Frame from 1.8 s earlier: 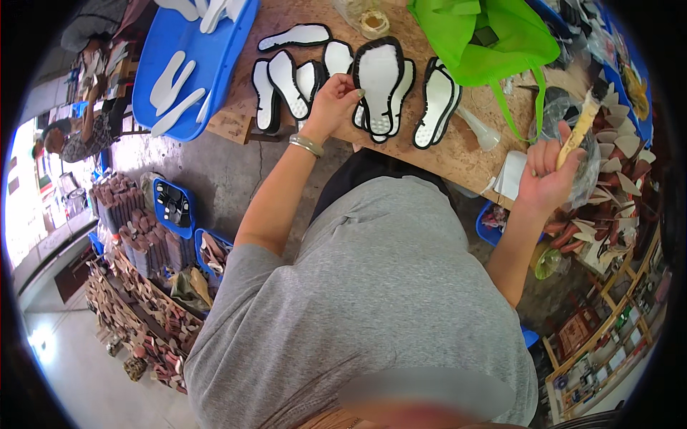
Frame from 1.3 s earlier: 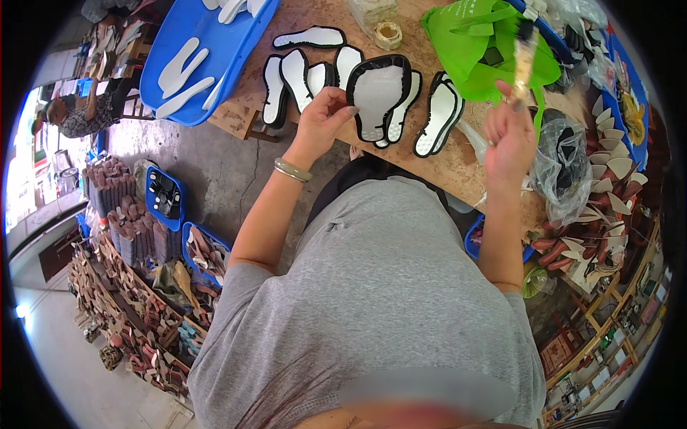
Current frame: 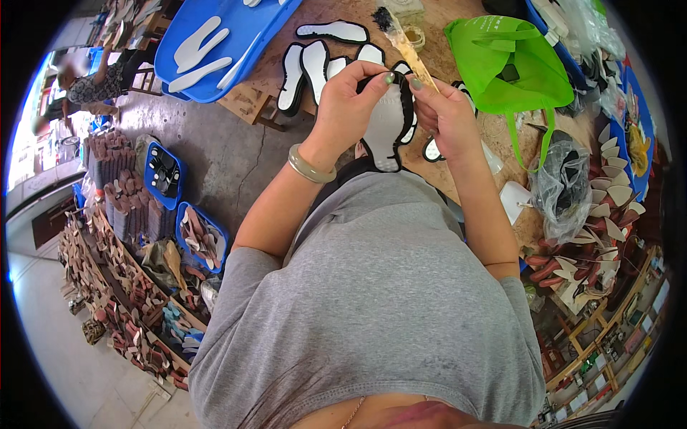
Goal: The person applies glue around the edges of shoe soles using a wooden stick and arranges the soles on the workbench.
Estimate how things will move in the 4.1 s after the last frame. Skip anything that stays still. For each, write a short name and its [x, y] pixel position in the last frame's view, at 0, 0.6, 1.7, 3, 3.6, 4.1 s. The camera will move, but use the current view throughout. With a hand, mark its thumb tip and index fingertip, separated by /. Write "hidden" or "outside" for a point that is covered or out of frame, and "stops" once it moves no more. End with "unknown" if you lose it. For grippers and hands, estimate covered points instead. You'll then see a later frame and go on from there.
wooden-handled glue brush: [405, 48] [401, 48] [402, 42] [411, 35] [416, 43] [408, 48]
black-edged white shoe sole: [384, 120] [383, 119] [399, 121] [403, 100] [403, 91] [398, 97]
left hand: [388, 79]/[388, 77] [384, 81]/[385, 76] [388, 72]/[387, 65] [396, 66]/[397, 68] [402, 89]/[393, 80] [397, 88]/[390, 83]
right hand: [416, 82]/[409, 89] [404, 85]/[397, 83] [416, 74]/[409, 80] [420, 69]/[413, 63] [424, 84]/[412, 76] [411, 88]/[412, 75]

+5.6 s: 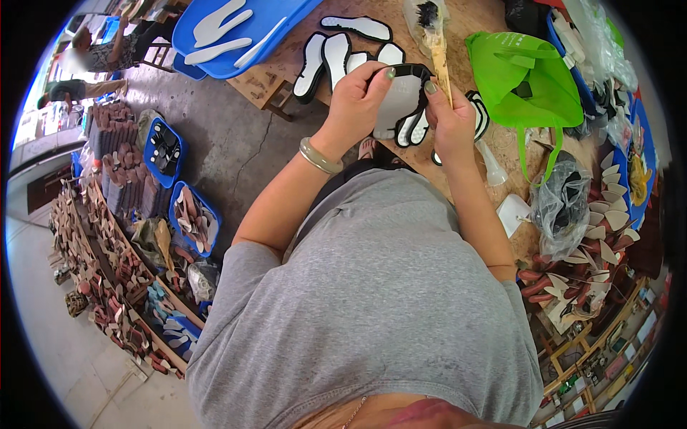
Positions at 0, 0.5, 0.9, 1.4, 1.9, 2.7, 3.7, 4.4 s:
wooden-handled glue brush: [438, 51] [523, 89] [550, 128] [557, 179] [540, 189] [500, 89] [489, 95] [503, 104]
black-edged white shoe sole: [397, 99] [373, 78] [360, 75] [352, 75] stops
black-edged white shoe sole: [473, 116] [473, 116] [473, 116] [473, 116] [486, 131] [472, 105] [515, 147] [506, 141]
left hand: [389, 76]/[393, 75] [375, 98]/[377, 92] [356, 87]/[351, 77] [437, 123]/[433, 112] [455, 129]/[451, 125] [440, 104]/[448, 82] [459, 127]/[468, 110] [448, 115]/[459, 101]
right hand: [431, 85]/[422, 81] [521, 107]/[498, 94] [552, 149]/[533, 128] [551, 196]/[544, 172] [518, 194]/[512, 187] [478, 112]/[472, 99] [479, 127]/[474, 119] [492, 133]/[490, 118]

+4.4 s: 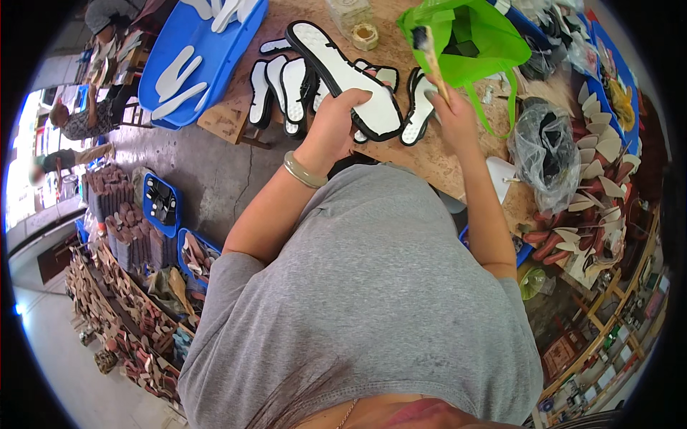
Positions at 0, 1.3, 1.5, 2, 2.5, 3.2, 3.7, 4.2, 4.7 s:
wooden-handled glue brush: [433, 64] [424, 81] [451, 83] [436, 82] [435, 80] [452, 83] [442, 79] [429, 75] [429, 77]
black-edged white shoe sole: [346, 82] [336, 60] [347, 60] [373, 54] [383, 64] [355, 47] [346, 51] [334, 55] [328, 55]
left hand: [366, 93]/[376, 77] [394, 88]/[383, 54] [377, 69]/[387, 64] [377, 36]/[398, 46] [386, 39]/[407, 54] [383, 53]/[404, 64] [393, 63]/[407, 72] [392, 72]/[389, 48] [381, 67]/[393, 71]
right hand: [430, 96]/[425, 83] [447, 124]/[447, 105] [461, 119]/[464, 100] [470, 113]/[470, 96] [466, 111]/[467, 98] [483, 119]/[483, 104] [465, 115]/[467, 101] [447, 114]/[453, 102] [445, 115]/[452, 101]

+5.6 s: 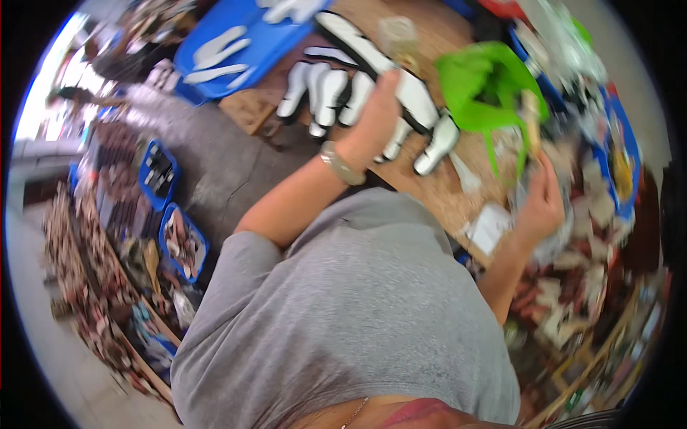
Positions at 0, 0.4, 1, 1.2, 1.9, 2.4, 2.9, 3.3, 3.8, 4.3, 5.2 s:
wooden-handled glue brush: [531, 127] [599, 166] [576, 119] [577, 116] [557, 105] [576, 168] [578, 193] [582, 226] [580, 227] [572, 183] [569, 174]
black-edged white shoe sole: [378, 66] [317, 84] [288, 108] [292, 108] [291, 123] [339, 103] [330, 100] stops
black-edged white shoe sole: [396, 139] [396, 139] [396, 139] [396, 139] [396, 139] [396, 139] [396, 139] [396, 139] [410, 128] [411, 129] [404, 148]
left hand: [397, 72]/[418, 82] [343, 84]/[347, 83] [305, 103]/[309, 96] [310, 100]/[321, 95] [291, 118]/[297, 112] [349, 104]/[350, 100] [360, 120]/[359, 125] [396, 135]/[391, 130] [403, 134]/[395, 128] [383, 141]/[384, 133] [395, 150]/[392, 147]
right hand: [541, 170]/[547, 155] [595, 172]/[578, 187] [581, 136]/[556, 128] [577, 121]/[559, 124] [554, 117]/[542, 128] [570, 176]/[556, 179] [570, 200]/[555, 201] [571, 232]/[559, 232] [571, 236]/[556, 236] [562, 195]/[546, 199] [559, 187]/[542, 191]

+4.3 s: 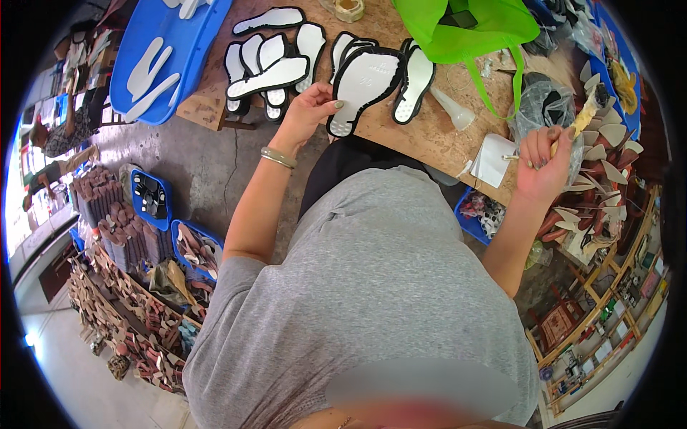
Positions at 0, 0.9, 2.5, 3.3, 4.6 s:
wooden-handled glue brush: [583, 118] [578, 107] [564, 103] [560, 103] [446, 56]
black-edged white shoe sole: [355, 46] [355, 46] [355, 46] [349, 82] [348, 120]
left hand: [340, 105]/[338, 95] [360, 102]/[356, 98] [355, 107]/[344, 101] [362, 113]/[353, 110] [345, 71]/[369, 57]
right hand: [572, 132]/[553, 139] [568, 123]/[548, 130] [556, 123]/[535, 131] [549, 124]/[527, 132] [417, 106]/[410, 89]

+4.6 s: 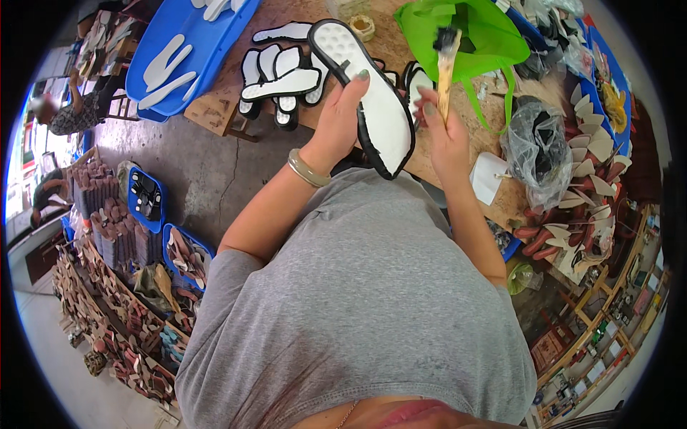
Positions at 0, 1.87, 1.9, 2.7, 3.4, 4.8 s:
wooden-handled glue brush: [445, 71] [450, 57] [447, 57] [393, 55] [374, 30] [375, 35]
black-edged white shoe sole: [367, 99] [362, 100] [358, 98] [355, 102] [293, 97] [283, 82]
left hand: [360, 75]/[380, 67] [365, 80]/[383, 75] [362, 79]/[379, 73] [358, 86]/[382, 76] [279, 78]/[291, 70] [260, 60]/[279, 59]
right hand: [418, 113]/[413, 99] [416, 84]/[403, 70] [416, 84]/[404, 73] [394, 89]/[384, 92] [388, 40]/[393, 42] [389, 41]/[397, 45]

